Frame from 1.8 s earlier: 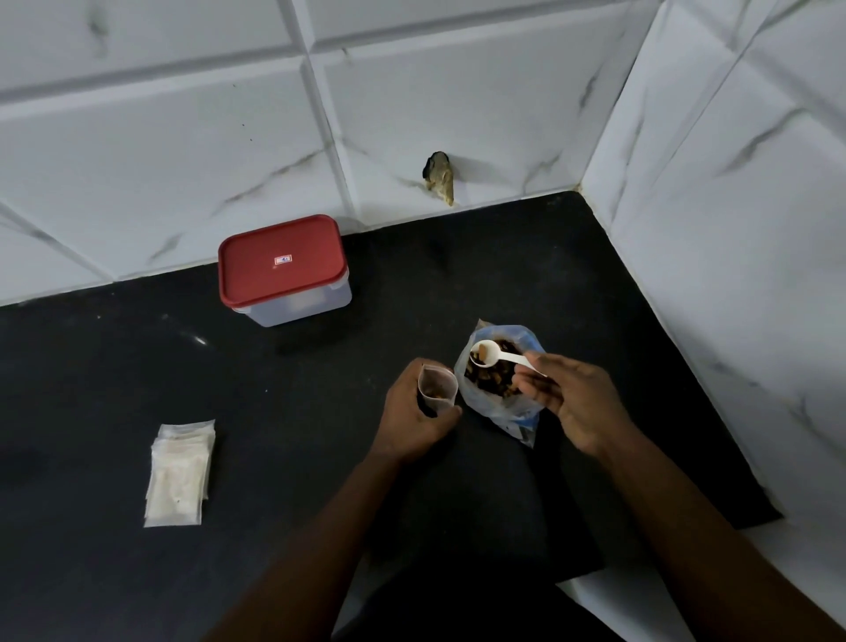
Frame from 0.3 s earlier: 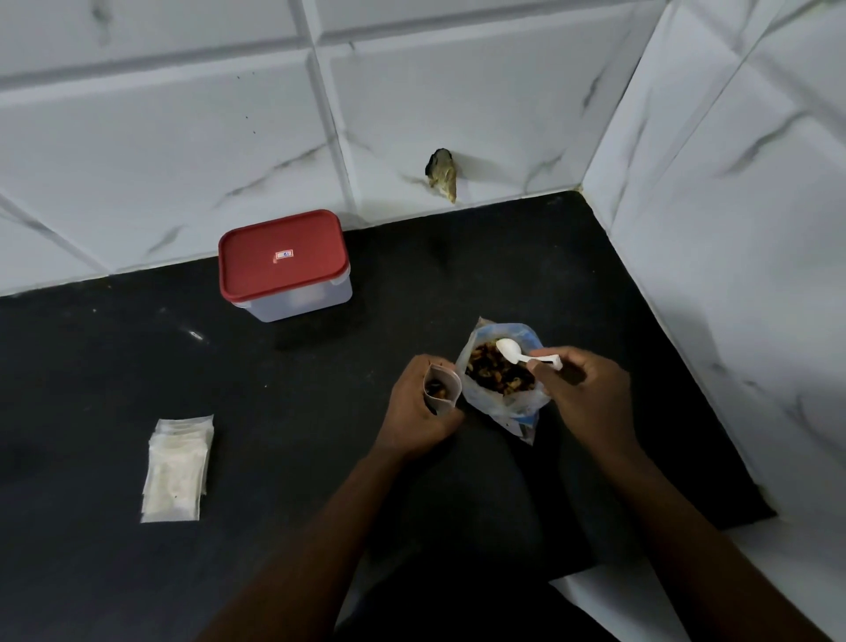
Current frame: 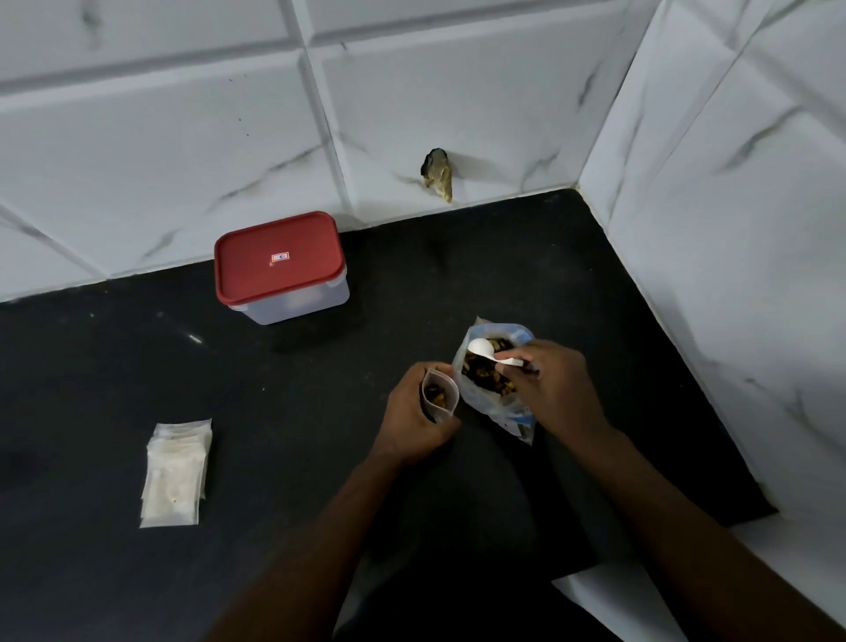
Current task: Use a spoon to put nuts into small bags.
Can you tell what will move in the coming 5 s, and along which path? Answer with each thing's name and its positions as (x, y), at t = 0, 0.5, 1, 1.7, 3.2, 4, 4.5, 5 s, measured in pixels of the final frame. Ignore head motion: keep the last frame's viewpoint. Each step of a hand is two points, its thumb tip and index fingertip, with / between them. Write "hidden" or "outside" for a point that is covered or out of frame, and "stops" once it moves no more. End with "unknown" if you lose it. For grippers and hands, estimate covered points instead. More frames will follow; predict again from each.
white plastic measuring spoon: (494, 355) (501, 360) (508, 360) (497, 375) (486, 362) (456, 393) (504, 361) (489, 373)
right hand: (506, 367)/(500, 353) (514, 370)/(507, 356) (517, 367)/(515, 357) (508, 380)/(504, 370) (518, 369)/(505, 362) (483, 407)/(477, 390) (515, 373)/(514, 360) (497, 381)/(492, 375)

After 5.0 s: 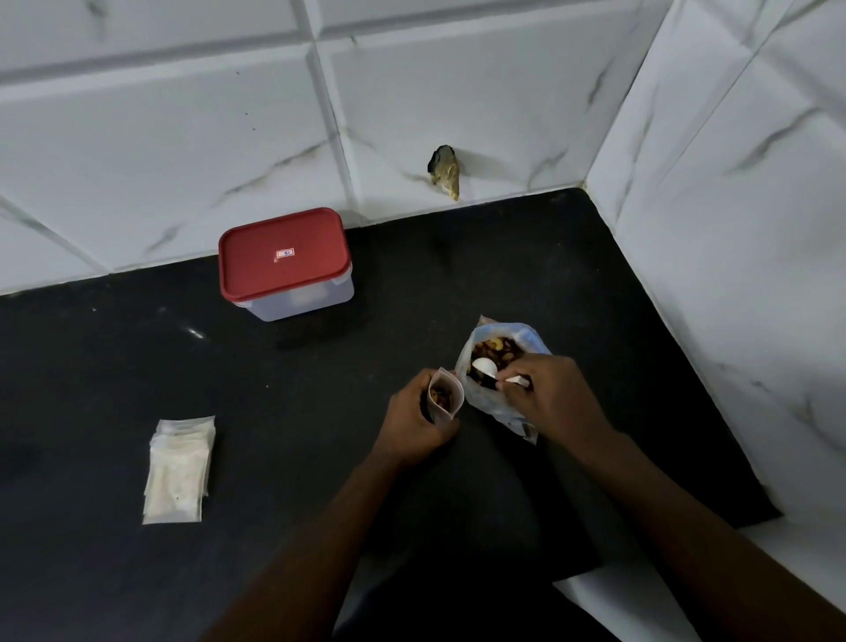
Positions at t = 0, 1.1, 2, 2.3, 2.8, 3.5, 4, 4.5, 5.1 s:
white plastic measuring spoon: (496, 373) (505, 364) (466, 396) (456, 403) (496, 374) stops
small clear zip bag: (444, 396) (447, 396) (439, 402) (442, 410) (443, 401) (443, 409) (426, 426) (419, 427) (397, 439)
left hand: (455, 421)/(453, 380) (457, 422)/(455, 379) (456, 423)/(450, 386) (453, 421)/(448, 389) (451, 423)/(451, 384) (437, 408)/(442, 391) (430, 419)/(425, 413) (415, 420)/(418, 417) (397, 428)/(397, 426)
right hand: (504, 382)/(498, 375) (524, 371)/(518, 365) (483, 403)/(478, 391) (475, 418)/(468, 402) (515, 385)/(514, 372) (468, 413)/(473, 377) (452, 414)/(449, 404) (441, 415)/(434, 412) (420, 418)/(412, 416)

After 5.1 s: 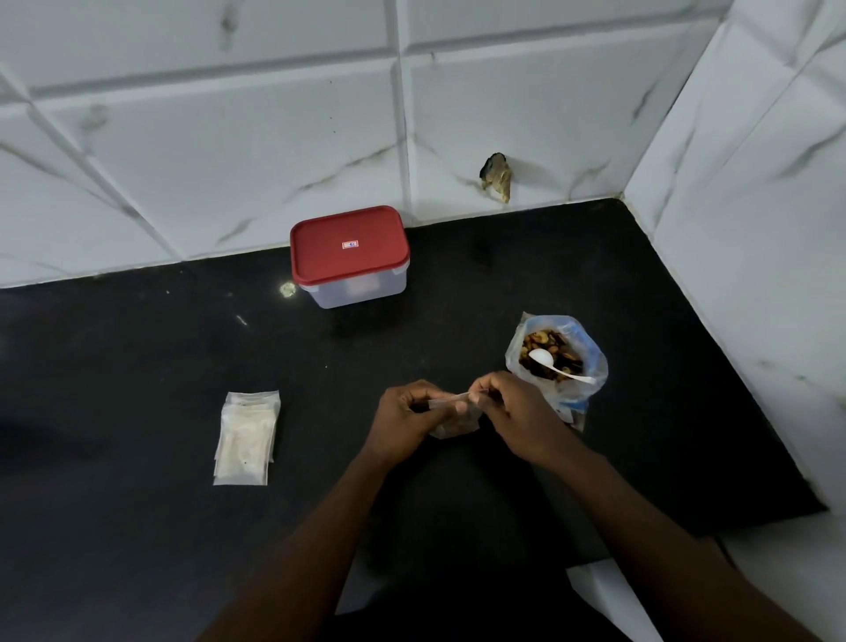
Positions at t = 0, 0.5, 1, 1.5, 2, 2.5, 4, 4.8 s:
small clear zip bag: (455, 414) (447, 416) (433, 417) (421, 416) (402, 411) (379, 398) (365, 351) (364, 349)
left hand: (455, 404)/(455, 403) (433, 407)/(441, 408) (421, 409)/(426, 402) (397, 408)/(405, 403) (386, 403)/(392, 396) (358, 392)/(361, 386) (329, 340)/(332, 333) (241, 436)/(235, 416)
right hand: (477, 396)/(469, 394) (452, 411)/(456, 399) (443, 405)/(435, 402) (411, 411)/(416, 401) (399, 402)/(399, 397) (401, 388)/(401, 384) (387, 333)/(385, 324) (278, 426)/(281, 419)

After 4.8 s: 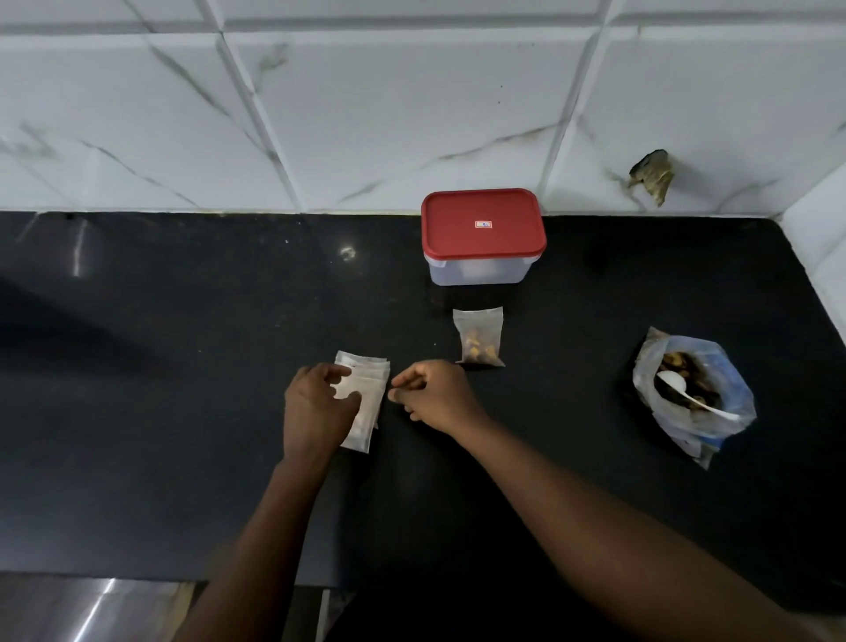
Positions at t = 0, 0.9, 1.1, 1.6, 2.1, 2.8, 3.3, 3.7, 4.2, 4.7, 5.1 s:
small clear zip bag: (361, 400) (391, 394) (408, 392) (473, 383) (556, 401) (626, 403) (642, 398) (639, 392) (646, 392) (639, 394) (634, 399)
left hand: (352, 398)/(347, 376) (414, 393)/(382, 361) (433, 393)/(399, 357) (497, 413)/(471, 345) (588, 436)/(573, 356) (654, 430)/(646, 367) (661, 428)/(665, 367) (664, 426)/(658, 355) (672, 419)/(657, 354) (674, 424)/(654, 359) (672, 418)/(655, 375)
right hand: (391, 396)/(394, 389) (410, 375)/(411, 374) (422, 363)/(422, 371) (492, 385)/(494, 372) (572, 400)/(574, 385) (649, 399)/(657, 392) (652, 395)/(640, 388) (654, 397)/(640, 380) (649, 385)/(646, 385) (666, 376)/(651, 388) (646, 393)/(635, 387)

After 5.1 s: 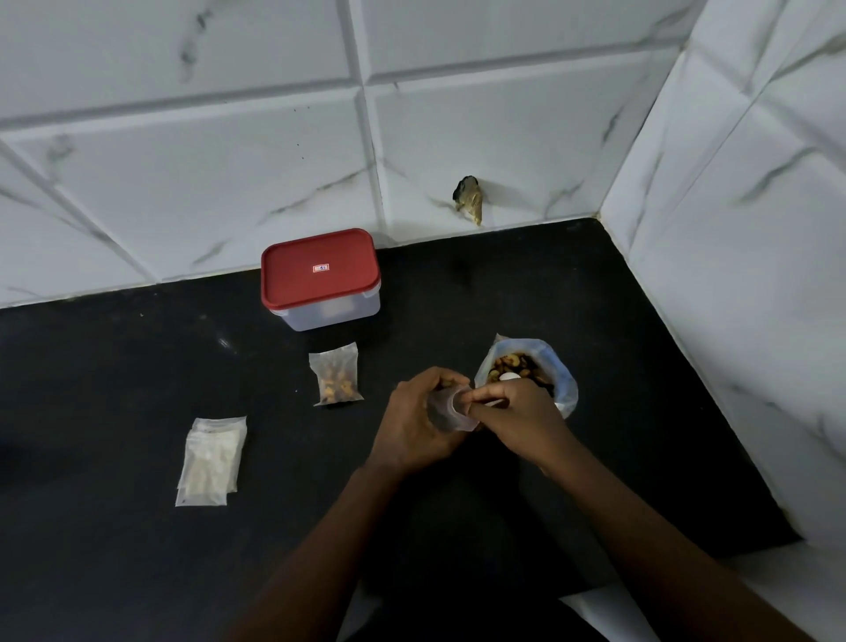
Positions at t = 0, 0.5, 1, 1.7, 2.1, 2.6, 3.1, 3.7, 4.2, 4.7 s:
white plastic measuring spoon: (510, 377) (510, 377) (510, 377) (510, 377) (524, 388) (519, 369) (516, 384) stops
small clear zip bag: (452, 409) (452, 409) (459, 408) (456, 399) (463, 402) (466, 411) stops
left hand: (482, 420)/(467, 383) (487, 429)/(471, 376) (484, 423)/(475, 378) (476, 420)/(463, 370) (484, 425)/(469, 370) (485, 435)/(475, 384) (486, 441)/(477, 397) stops
right hand: (460, 401)/(455, 397) (466, 405)/(457, 398) (468, 401)/(453, 404) (534, 385)/(533, 370) (535, 398)/(533, 386) (532, 363)/(528, 353) (535, 383)/(521, 378) stops

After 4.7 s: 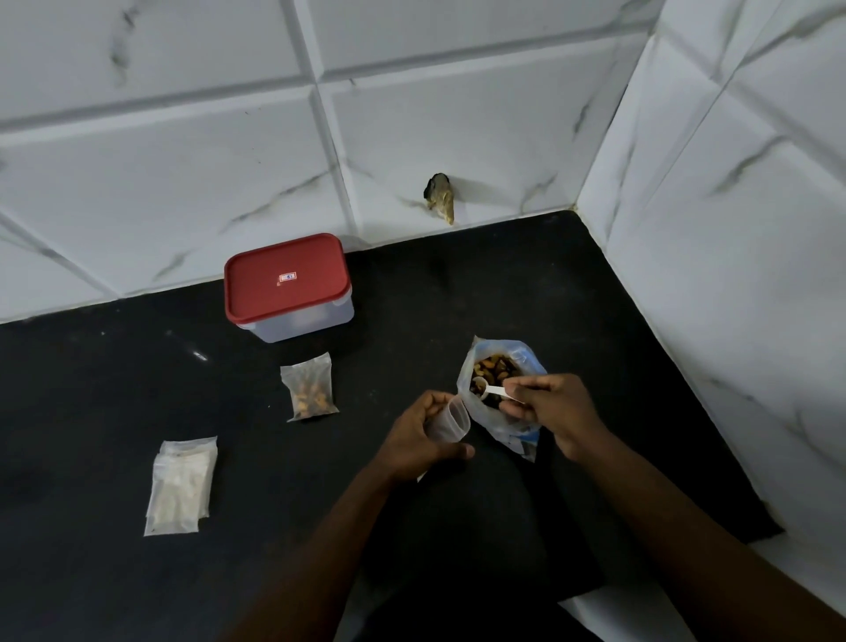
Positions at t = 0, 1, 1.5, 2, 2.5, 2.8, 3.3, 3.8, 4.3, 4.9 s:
white plastic measuring spoon: (493, 389) (491, 382) (463, 420) (470, 403) (526, 376) (510, 372) (496, 384) (500, 376) (510, 375) (507, 378)
left hand: (470, 448)/(459, 401) (463, 431)/(446, 383) (458, 438)/(447, 392) (456, 437)/(447, 395) (453, 442)/(444, 403) (459, 426)/(448, 392) (463, 429)/(457, 386) (463, 435)/(457, 382) (456, 441)/(448, 398) (464, 434)/(449, 392)
right hand: (509, 390)/(505, 381) (526, 391)/(513, 381) (484, 424)/(479, 412) (505, 416)/(505, 398) (538, 394)/(539, 378) (518, 388)/(512, 374) (510, 400)/(497, 391) (509, 397)/(499, 390) (521, 390)/(515, 380) (515, 388)/(512, 376)

